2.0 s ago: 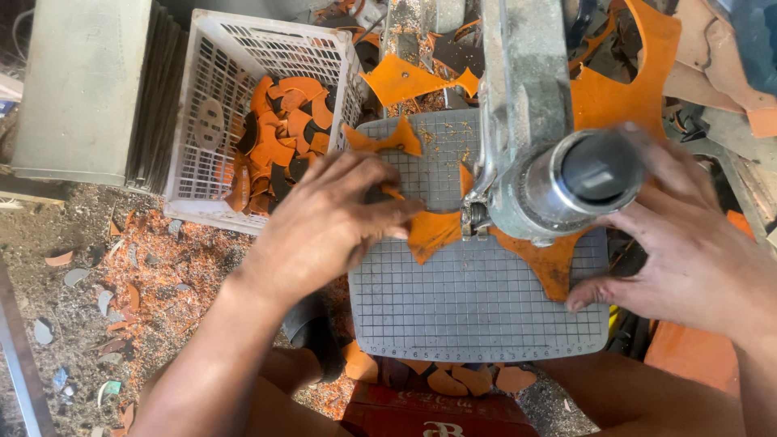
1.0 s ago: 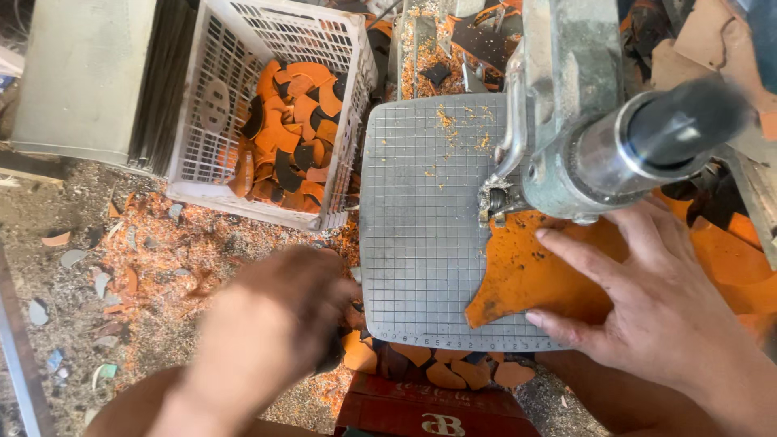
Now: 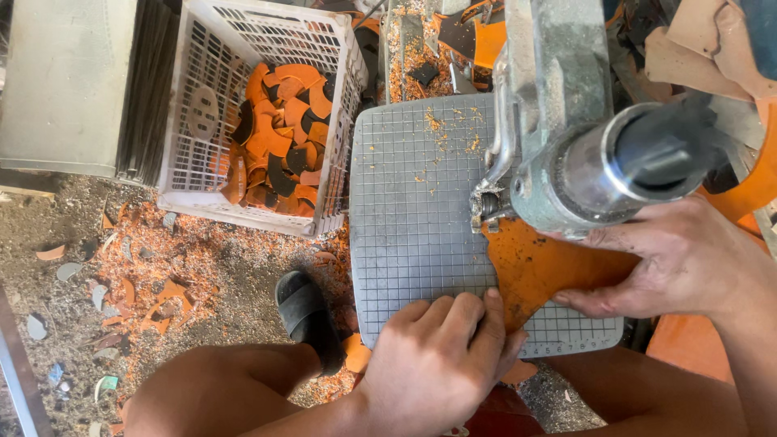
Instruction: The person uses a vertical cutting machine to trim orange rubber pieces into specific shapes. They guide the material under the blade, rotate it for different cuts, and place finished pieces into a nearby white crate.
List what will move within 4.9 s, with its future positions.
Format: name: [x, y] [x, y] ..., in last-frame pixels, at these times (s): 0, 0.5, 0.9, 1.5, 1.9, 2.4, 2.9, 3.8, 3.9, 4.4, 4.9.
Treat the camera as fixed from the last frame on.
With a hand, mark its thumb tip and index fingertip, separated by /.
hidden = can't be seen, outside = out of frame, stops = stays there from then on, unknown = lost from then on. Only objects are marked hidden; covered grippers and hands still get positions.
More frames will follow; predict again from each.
large irregular orange rubber sheet: [565, 265] [565, 264] [561, 265] [560, 267] [563, 269] [572, 272] [572, 302] [559, 289] [558, 288] [548, 280] [541, 277]
left hand: [514, 343]/[489, 302] [500, 336]/[480, 292] [481, 331]/[469, 284] [476, 323]/[462, 281] [448, 305]/[448, 263] [410, 285]/[439, 245] [443, 283]/[443, 249] [421, 236]/[440, 206] [424, 230]/[440, 204] [441, 218]/[442, 186] [440, 197]/[437, 166]
right hand: [572, 297]/[551, 229] [552, 301]/[546, 230] [536, 307]/[537, 230] [533, 298]/[538, 226] [509, 304]/[535, 234] [493, 301]/[533, 231] [567, 427]/[545, 309] [531, 399]/[536, 282] [529, 396]/[536, 278] [526, 380]/[538, 257] [512, 365]/[537, 245]

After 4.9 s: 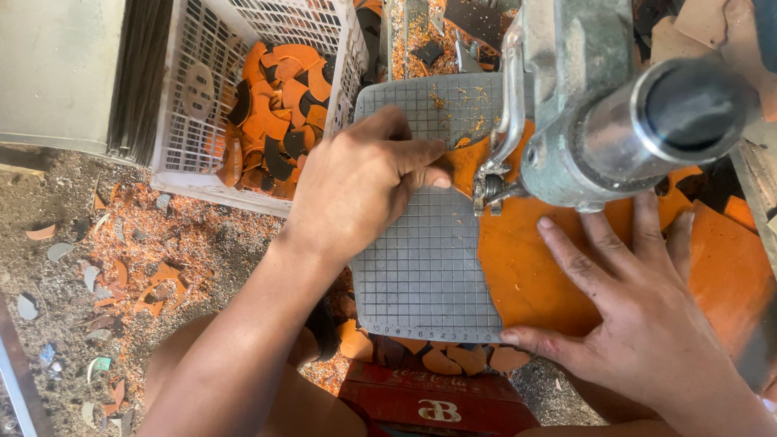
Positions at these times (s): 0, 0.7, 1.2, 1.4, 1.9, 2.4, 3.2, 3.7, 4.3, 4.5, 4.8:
large irregular orange rubber sheet: [546, 261] [539, 256] [553, 265] [545, 266] [504, 278] [484, 271] [451, 242] [432, 220] [426, 213] [425, 200] [426, 187]
left hand: [445, 178]/[443, 147] [453, 155]/[441, 129] [469, 281]/[448, 251] [488, 332]/[465, 272] [422, 313]/[409, 270] [405, 342]/[413, 294] [364, 280]/[388, 246] [348, 220]/[363, 172] [415, 364]/[394, 305] [393, 329]/[394, 280] [357, 304]/[389, 263]
right hand: [513, 349]/[541, 229] [492, 330]/[540, 210] [622, 308]/[595, 245] [627, 305]/[602, 250] [558, 402]/[559, 321] [615, 275]/[570, 248] [566, 287]/[548, 237] [519, 300]/[525, 237] [547, 303]/[540, 244] [541, 299]/[544, 240] [532, 297]/[540, 241]

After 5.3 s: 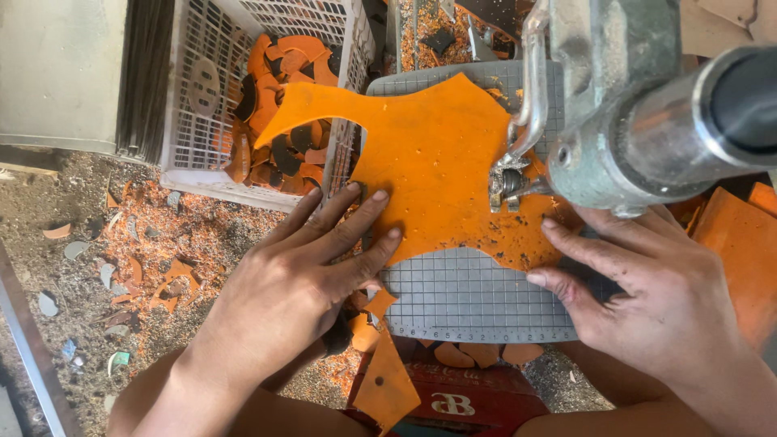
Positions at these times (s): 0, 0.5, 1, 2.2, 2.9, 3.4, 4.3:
large irregular orange rubber sheet: [437, 170] [432, 166] [429, 167] [412, 176] [393, 157] [334, 194] [375, 261]
curved orange rubber cutout: hidden hidden hidden hidden [524, 145] [574, 227] hidden
left hand: [357, 273]/[394, 240] [357, 279]/[395, 242] [404, 310]/[409, 255] [453, 324]/[436, 256] [467, 289]/[441, 227] [433, 336]/[397, 255] [350, 346]/[314, 262]
right hand: [537, 286]/[553, 231] [554, 266]/[548, 216] [569, 240]/[568, 213] [577, 168]/[573, 148] [557, 170]/[547, 134] [603, 281]/[627, 249] [552, 375]/[547, 311]

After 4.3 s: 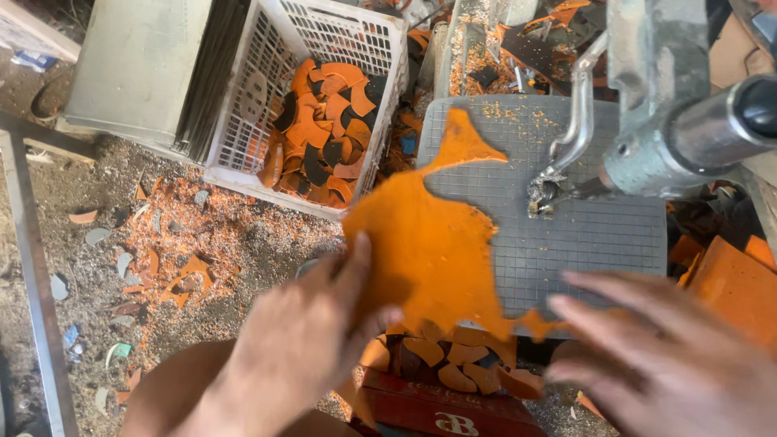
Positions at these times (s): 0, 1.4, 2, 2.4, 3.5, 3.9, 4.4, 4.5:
large irregular orange rubber sheet: [425, 249] [515, 284] [517, 285] [514, 283] [519, 274] [513, 260] [507, 240] [506, 236]
left hand: [396, 323]/[368, 245] [444, 323]/[459, 283] [441, 326]/[457, 287] [445, 326]/[453, 287] [445, 307]/[457, 273] [442, 289]/[442, 255] [438, 260]/[434, 221] [439, 257]/[434, 218]
right hand: [577, 376]/[576, 314] [579, 361]/[574, 304] [585, 360]/[578, 304] [581, 360]/[574, 304] [596, 343]/[579, 293] [575, 328]/[570, 279] [563, 300]/[561, 255] [562, 294]/[560, 251]

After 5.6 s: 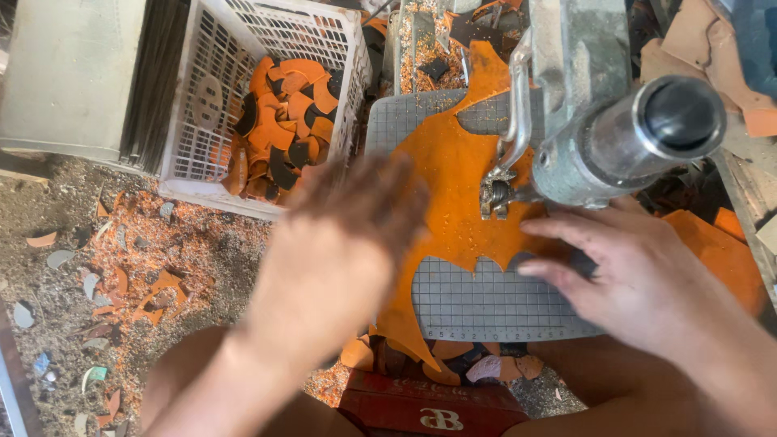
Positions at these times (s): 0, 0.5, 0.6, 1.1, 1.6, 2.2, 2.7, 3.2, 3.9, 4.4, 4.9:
large irregular orange rubber sheet: [455, 188] [455, 170] [456, 167] [470, 152] [481, 142] [479, 139] [487, 149] [524, 205] [525, 196] [524, 180] [520, 158]
left hand: [419, 244]/[413, 198] [441, 238]/[432, 207] [442, 237]/[433, 204] [431, 210]/[438, 174] [440, 180]/[440, 120] [444, 166]/[430, 109] [505, 323]/[474, 278] [495, 322]/[462, 260] [467, 291]/[461, 237] [459, 277]/[458, 227] [456, 259]/[459, 216]
right hand: [520, 272]/[522, 229] [529, 255]/[529, 223] [528, 253]/[527, 220] [550, 250]/[528, 221] [563, 216]/[554, 208] [549, 219]/[545, 201] [525, 253]/[522, 178] [510, 257]/[550, 205] [507, 244]/[549, 201] [516, 236]/[547, 216] [521, 221]/[553, 204]

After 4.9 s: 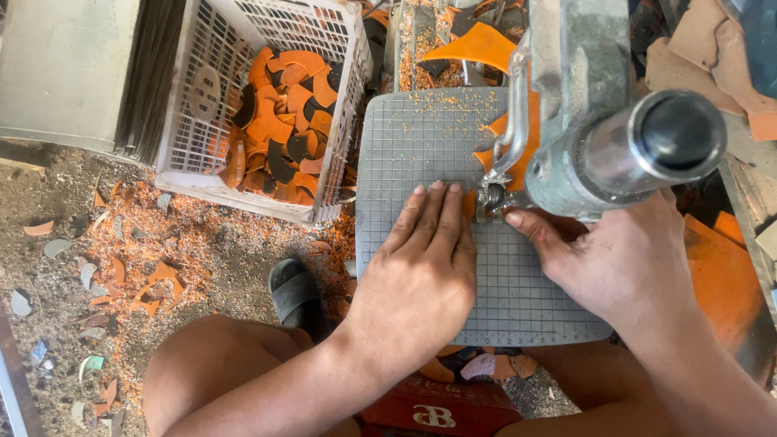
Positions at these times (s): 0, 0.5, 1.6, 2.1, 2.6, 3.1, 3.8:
large irregular orange rubber sheet: [516, 158] [482, 107] [441, 178] [442, 175] [432, 181] [427, 209] [435, 228]
left hand: [450, 259]/[454, 216] [409, 247]/[409, 199] [389, 263]/[417, 205] [395, 259]/[421, 201] [409, 259]/[426, 200] [444, 289]/[444, 212] [478, 297]/[450, 218]
right hand: [517, 221]/[549, 206] [536, 292]/[551, 249] [519, 238]/[527, 215] [524, 229]/[528, 220] [536, 207]/[541, 197] [528, 183]/[527, 160] [507, 333]/[506, 279]

